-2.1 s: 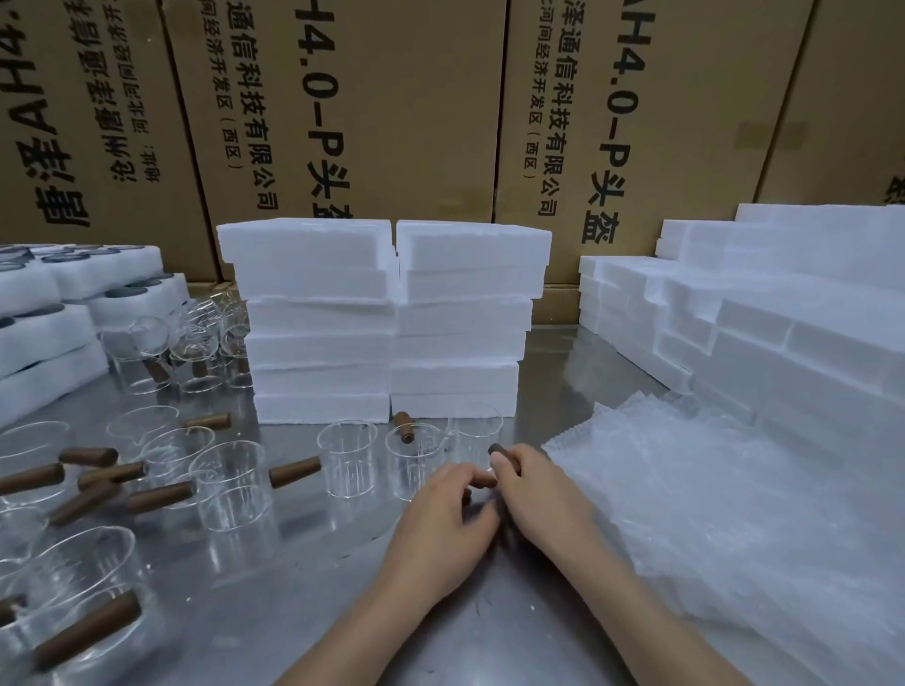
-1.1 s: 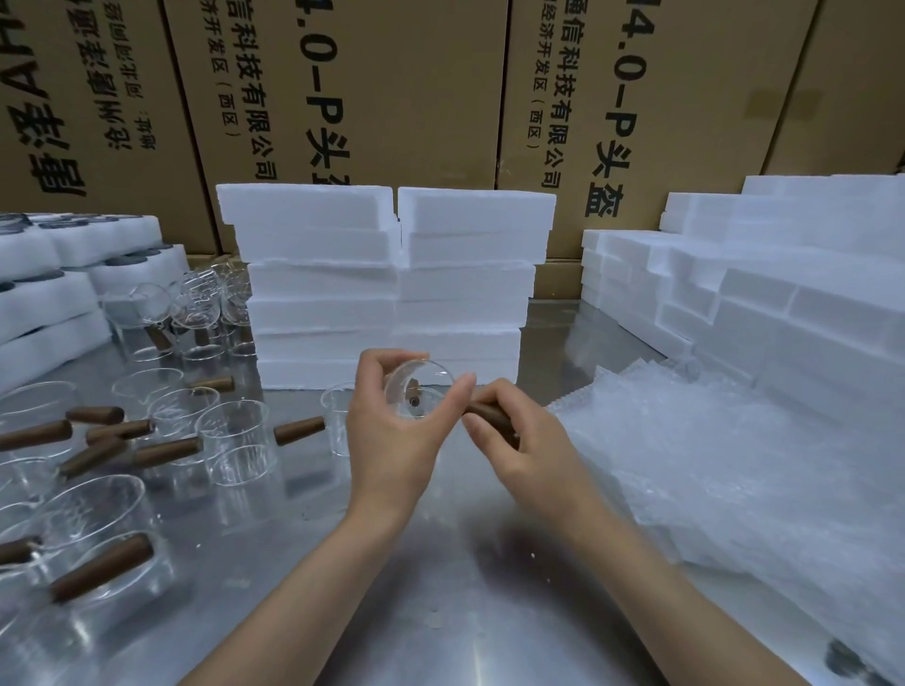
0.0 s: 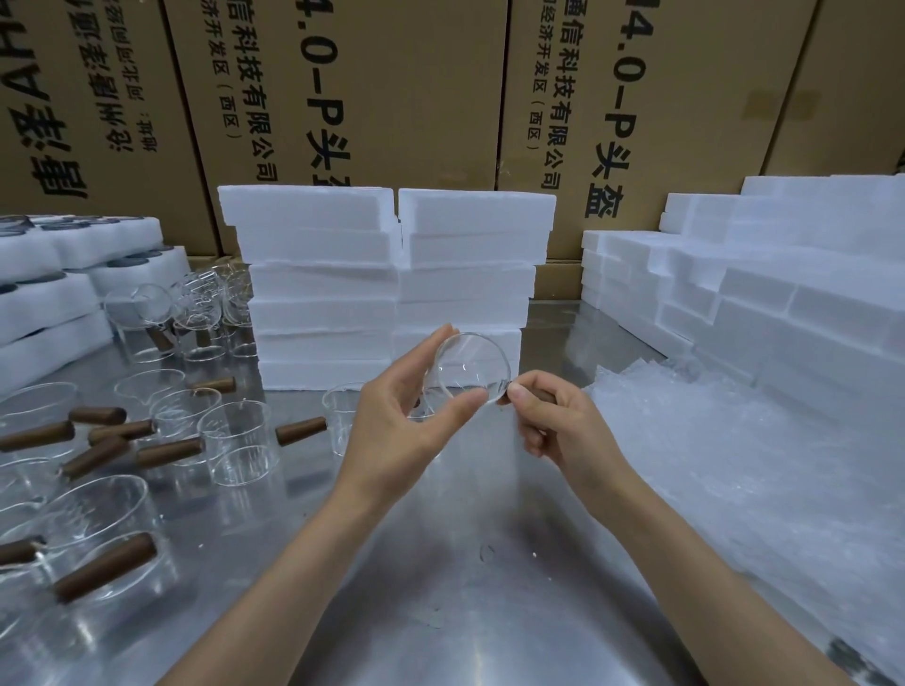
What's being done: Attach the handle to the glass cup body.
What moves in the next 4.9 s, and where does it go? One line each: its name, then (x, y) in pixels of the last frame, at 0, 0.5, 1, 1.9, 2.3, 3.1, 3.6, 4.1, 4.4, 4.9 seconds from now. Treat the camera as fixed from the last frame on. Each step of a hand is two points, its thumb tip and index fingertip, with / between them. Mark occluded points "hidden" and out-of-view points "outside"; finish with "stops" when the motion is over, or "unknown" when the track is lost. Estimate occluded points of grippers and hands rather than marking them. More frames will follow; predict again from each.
glass cup with wooden handle: (468, 371) (438, 389) (471, 380) (494, 397) (497, 388) (461, 392) (459, 404) (468, 393) (441, 381) (461, 384)
left hand: (494, 398)/(459, 326) (492, 380)/(436, 356) (513, 406)/(468, 318) (468, 378)/(480, 351) (507, 433)/(490, 352) (477, 378)/(457, 357) (496, 426)/(462, 364) (500, 420)/(464, 335) (475, 394)/(423, 328) (510, 422)/(436, 323)
right hand: (504, 388)/(501, 406) (477, 399)/(483, 422) (517, 361)/(519, 418) (518, 389)/(551, 428) (517, 401)/(552, 430) (504, 373)/(505, 431) (489, 415)/(500, 444) (515, 374)/(565, 434) (539, 356)/(560, 417) (515, 366)/(500, 372)

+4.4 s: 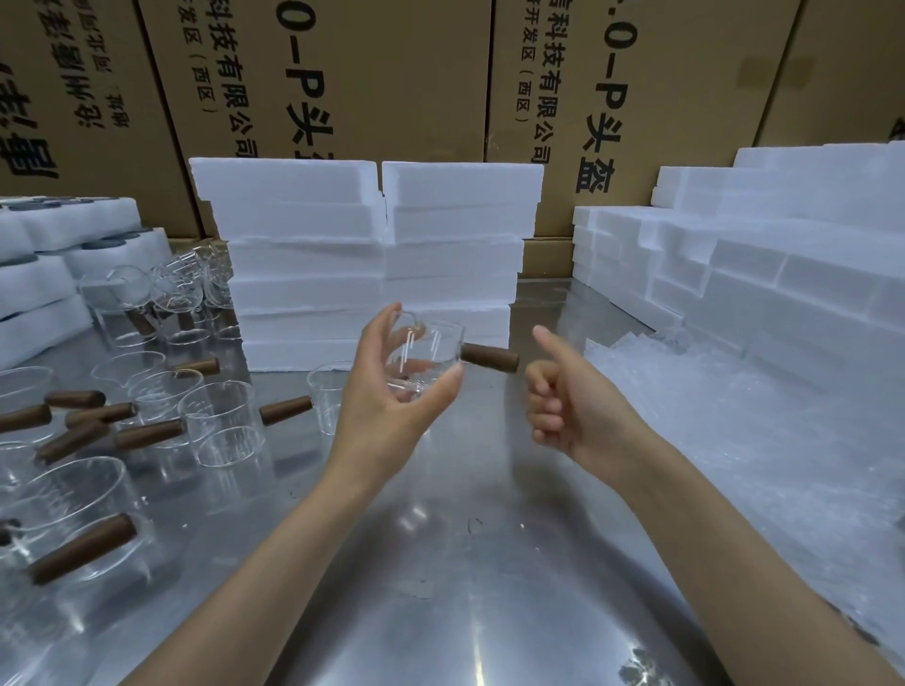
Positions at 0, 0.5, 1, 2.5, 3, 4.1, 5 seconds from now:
glass cup with wooden handle: (426, 355) (444, 356) (458, 356) (475, 367) (472, 359) (477, 377) (467, 419)
left hand: (459, 368)/(406, 301) (494, 393)/(419, 295) (479, 398)/(445, 313) (458, 381)/(454, 300) (480, 397)/(450, 308) (470, 389)/(468, 362) (467, 432)/(455, 399)
right hand: (525, 328)/(546, 388) (500, 338)/(485, 345) (511, 331)/(491, 341) (448, 385)/(482, 350) (498, 375)/(443, 369) (512, 331)/(484, 351) (511, 390)/(498, 391)

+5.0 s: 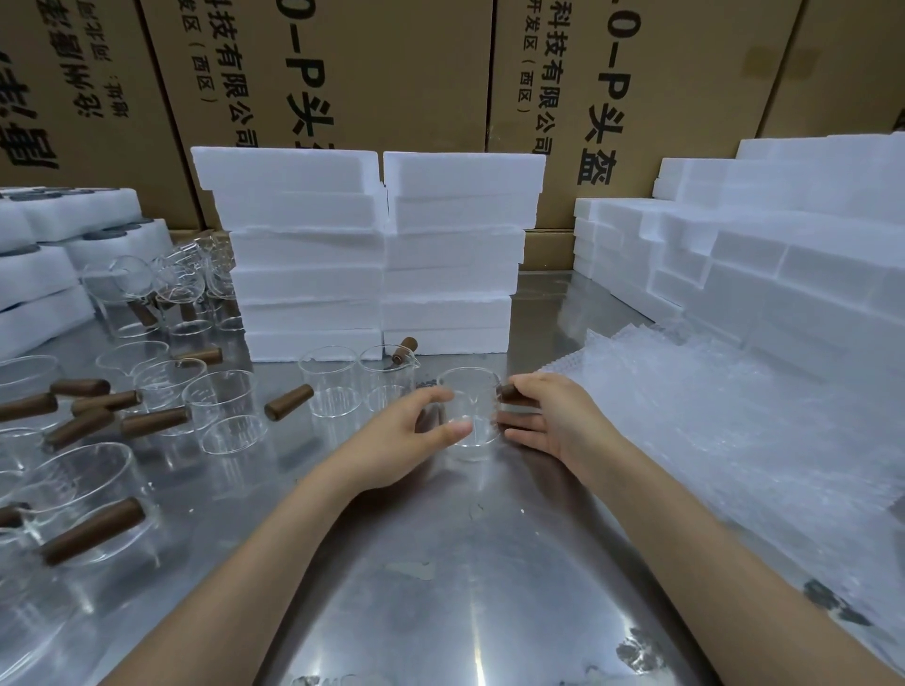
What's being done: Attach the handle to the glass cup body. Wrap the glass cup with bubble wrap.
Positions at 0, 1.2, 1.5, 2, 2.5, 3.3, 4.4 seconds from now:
glass cup with wooden handle: (468, 407) (472, 411) (472, 411) (472, 411) (472, 411) (472, 411) (513, 385)
bubble wrap sheet: (686, 417) (706, 398) (690, 364) (513, 349) (464, 331) (460, 345) (453, 350)
left hand: (468, 420)/(457, 388) (486, 374)/(447, 322) (472, 362)/(457, 329) (434, 354)/(436, 331) (383, 328)/(382, 310) (471, 370)/(462, 339) (404, 363)/(418, 350)
right hand: (512, 379)/(499, 381) (601, 322)/(590, 320) (558, 298)/(555, 305) (426, 382)/(422, 377) (541, 323)/(537, 351) (515, 346)/(497, 335) (548, 299)/(556, 349)

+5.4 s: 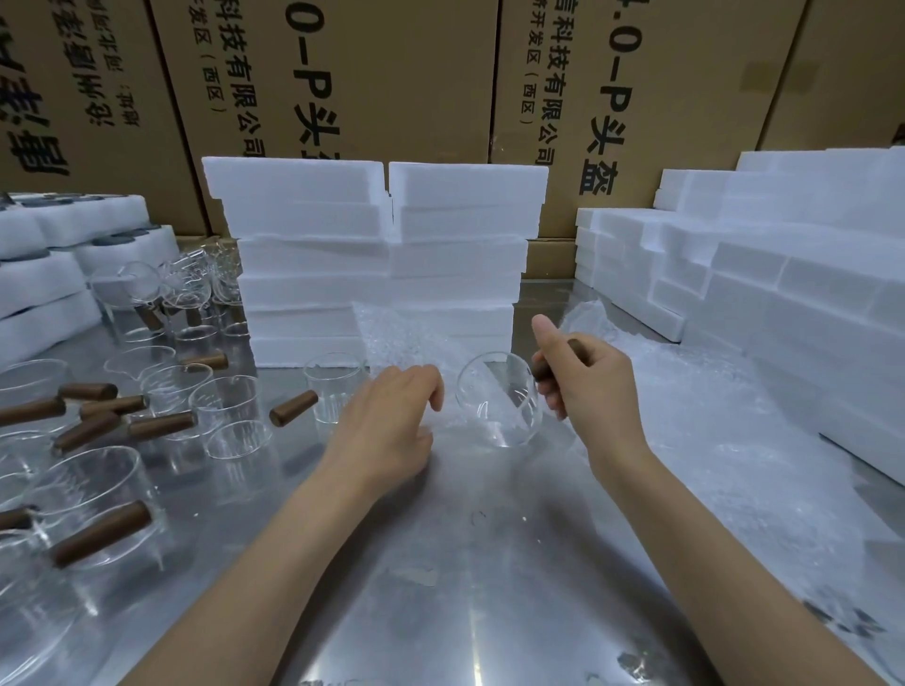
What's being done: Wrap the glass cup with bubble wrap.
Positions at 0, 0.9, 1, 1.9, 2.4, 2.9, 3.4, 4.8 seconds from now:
glass cup with wooden handle: (499, 399) (506, 318) (506, 316) (493, 348) (463, 371) (490, 343) (497, 337) (489, 357)
bubble wrap sheet: (431, 368) (433, 344) (433, 343) (441, 351) (449, 356) (459, 321) (460, 325) (485, 354)
left hand: (422, 420)/(435, 402) (400, 376)/(436, 362) (417, 385)/(440, 347) (421, 405)/(433, 317) (462, 410)/(438, 304) (432, 353)/(438, 307) (428, 343)/(416, 314) (439, 334)/(395, 296)
right hand: (536, 315)/(535, 367) (556, 307)/(537, 326) (559, 308)/(533, 324) (533, 325)/(515, 342) (502, 347)/(482, 364) (523, 335)/(528, 342) (529, 327)/(515, 346) (515, 363)/(514, 347)

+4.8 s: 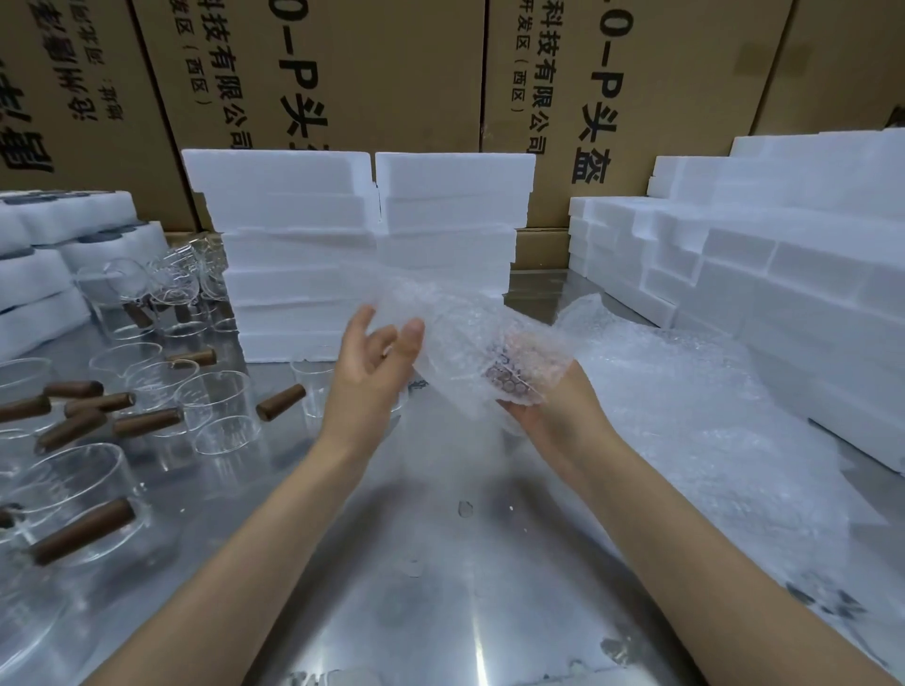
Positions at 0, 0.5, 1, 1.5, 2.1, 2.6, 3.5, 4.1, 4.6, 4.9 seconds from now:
glass cup with wooden handle: (474, 347) (498, 336) (485, 361) (455, 372) (409, 357) (425, 392) (429, 401) (443, 418) stops
bubble wrap sheet: (470, 344) (491, 340) (490, 370) (488, 372) (453, 348) (470, 368) (454, 372) (442, 386) (427, 393) (439, 400)
left hand: (420, 324)/(379, 288) (446, 356)/(420, 322) (441, 385)/(438, 311) (494, 407)/(456, 318) (445, 350)/(410, 327) (450, 377)/(432, 350) (455, 393)/(463, 374) (477, 387)/(479, 369) (439, 384)/(449, 378) (423, 364)/(423, 359)
right hand: (501, 353)/(499, 337) (534, 364)/(514, 328) (533, 369)/(517, 347) (494, 348)/(467, 348) (527, 301)/(512, 310) (528, 310)/(506, 322) (510, 335)/(503, 343) (474, 380)/(460, 377) (447, 386)/(435, 382) (470, 405)/(447, 423)

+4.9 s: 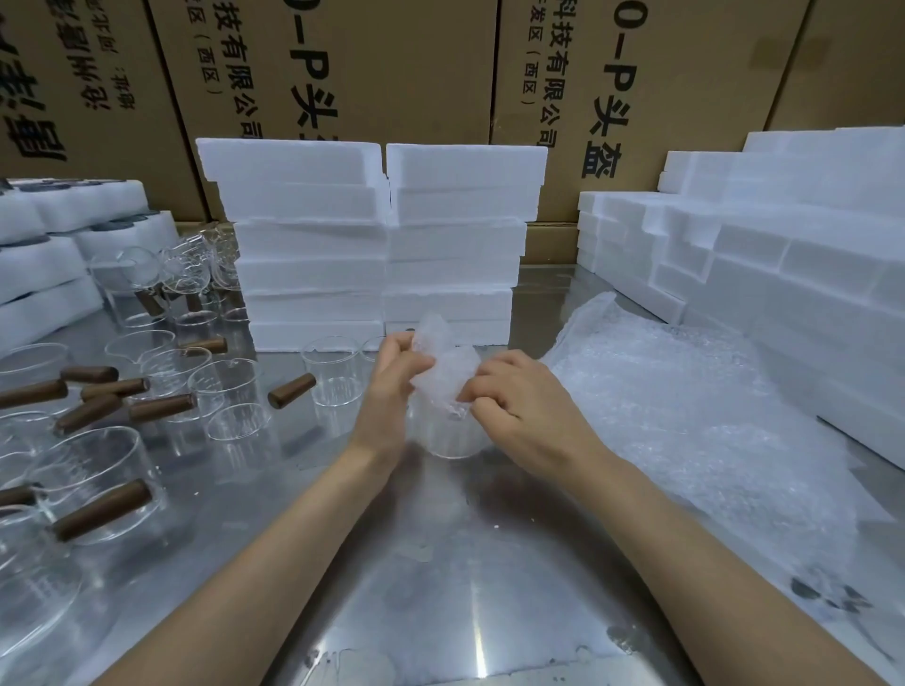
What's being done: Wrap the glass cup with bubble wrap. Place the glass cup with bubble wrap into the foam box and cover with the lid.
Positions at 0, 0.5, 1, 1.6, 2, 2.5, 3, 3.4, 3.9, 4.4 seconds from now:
glass cup with wooden handle: (450, 416) (461, 409) (455, 414) (503, 407) (520, 411) stops
bubble wrap sheet: (448, 392) (468, 397) (455, 408) (505, 407) (522, 411) (530, 412) stops
white foam box with lid: (465, 184) (465, 184) (465, 184) (465, 184) (465, 184) (465, 178) (485, 164) (496, 268) (490, 345) (491, 355)
glass cup with wooden handle: (332, 373) (332, 373) (332, 373) (325, 370) (310, 376) (304, 378) (299, 380) stops
glass cup with wooden handle: (376, 366) (376, 366) (376, 366) (393, 369) (364, 367) (355, 372) stops
left hand: (434, 355)/(434, 350) (480, 409)/(456, 424) (468, 410)/(450, 427) (398, 379)/(394, 338) (377, 362)/(366, 334) (428, 194)/(386, 171) (428, 191)/(424, 185) (422, 325)/(429, 289) (417, 405)/(429, 372) (432, 400)/(411, 387)
right hand: (480, 396)/(456, 414) (488, 393)/(468, 376) (483, 415)/(445, 408) (540, 386)/(499, 384) (565, 366)/(511, 368) (554, 200)/(544, 210) (569, 187)/(551, 189) (585, 301)/(578, 304) (584, 371)/(587, 367) (573, 316)/(565, 365)

